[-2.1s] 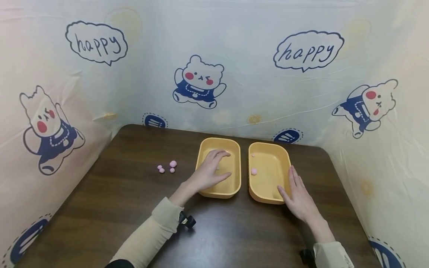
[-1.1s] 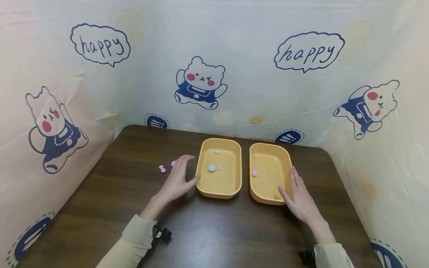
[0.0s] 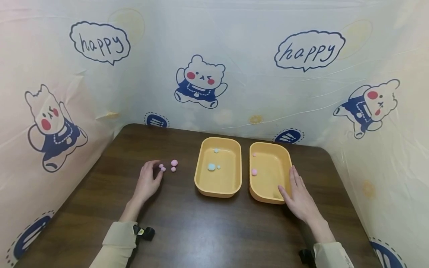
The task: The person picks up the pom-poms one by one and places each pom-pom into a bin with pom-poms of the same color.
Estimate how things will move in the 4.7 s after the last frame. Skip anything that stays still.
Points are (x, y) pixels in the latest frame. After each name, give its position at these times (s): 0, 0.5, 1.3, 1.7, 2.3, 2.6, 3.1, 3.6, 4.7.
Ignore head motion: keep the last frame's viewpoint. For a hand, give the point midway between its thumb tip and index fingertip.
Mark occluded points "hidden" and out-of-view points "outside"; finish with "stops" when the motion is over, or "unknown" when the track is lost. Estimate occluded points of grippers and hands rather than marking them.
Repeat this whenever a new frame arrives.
small pink pom-pom: (161, 166) (162, 167) (161, 168) (162, 169) (161, 167) (161, 164) (170, 157) (187, 157) (229, 156)
left hand: (154, 167) (157, 167) (156, 166) (156, 167) (154, 163) (155, 162) (165, 155) (183, 154) (226, 155)

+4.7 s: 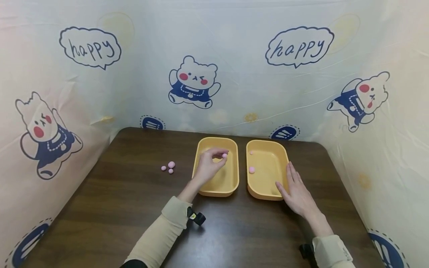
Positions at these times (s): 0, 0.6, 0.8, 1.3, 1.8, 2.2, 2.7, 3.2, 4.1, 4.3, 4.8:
small pink pom-pom: (225, 156) (246, 162) (251, 165) (262, 173) (259, 189) hidden hidden hidden hidden hidden hidden
left hand: (222, 155) (243, 161) (249, 164) (259, 173) (259, 175) (247, 174) (222, 170) (186, 162) (156, 168) stops

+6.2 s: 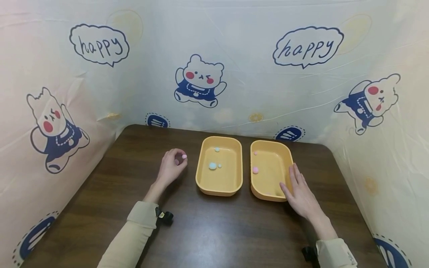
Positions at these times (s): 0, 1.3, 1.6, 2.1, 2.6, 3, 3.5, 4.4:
small pink pom-pom: (184, 156) (234, 148) (250, 153) (263, 163) (260, 168) (258, 172) (255, 176) (255, 176)
left hand: (179, 158) (229, 150) (245, 154) (259, 164) (262, 166) (261, 163) (234, 160) (174, 162)

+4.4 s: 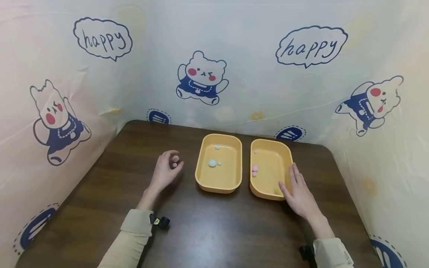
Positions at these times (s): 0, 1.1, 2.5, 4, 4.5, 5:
large pink pom-pom: (176, 159) (175, 160) (174, 159) (202, 146) (226, 152) (243, 159)
left hand: (174, 158) (170, 160) (169, 159) (198, 146) (221, 153) (239, 160)

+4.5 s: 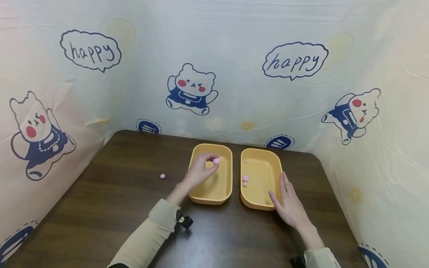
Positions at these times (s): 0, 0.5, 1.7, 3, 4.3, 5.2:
large pink pom-pom: (217, 161) (233, 168) (252, 178) (259, 198) stops
small pink pom-pom: (162, 176) (162, 176) (162, 176) (162, 176) (161, 176) (168, 168)
left hand: (212, 162) (230, 169) (248, 179) (185, 168) (156, 177) (163, 167)

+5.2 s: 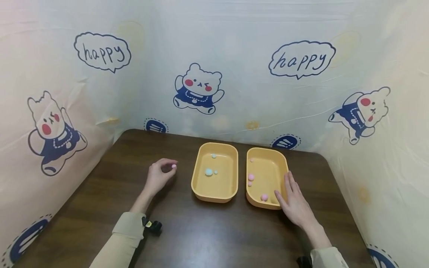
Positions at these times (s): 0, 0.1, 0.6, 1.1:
small pink pom-pom: (174, 166) (178, 163) (201, 158) (235, 166)
left hand: (170, 165) (174, 162) (198, 158) (232, 167)

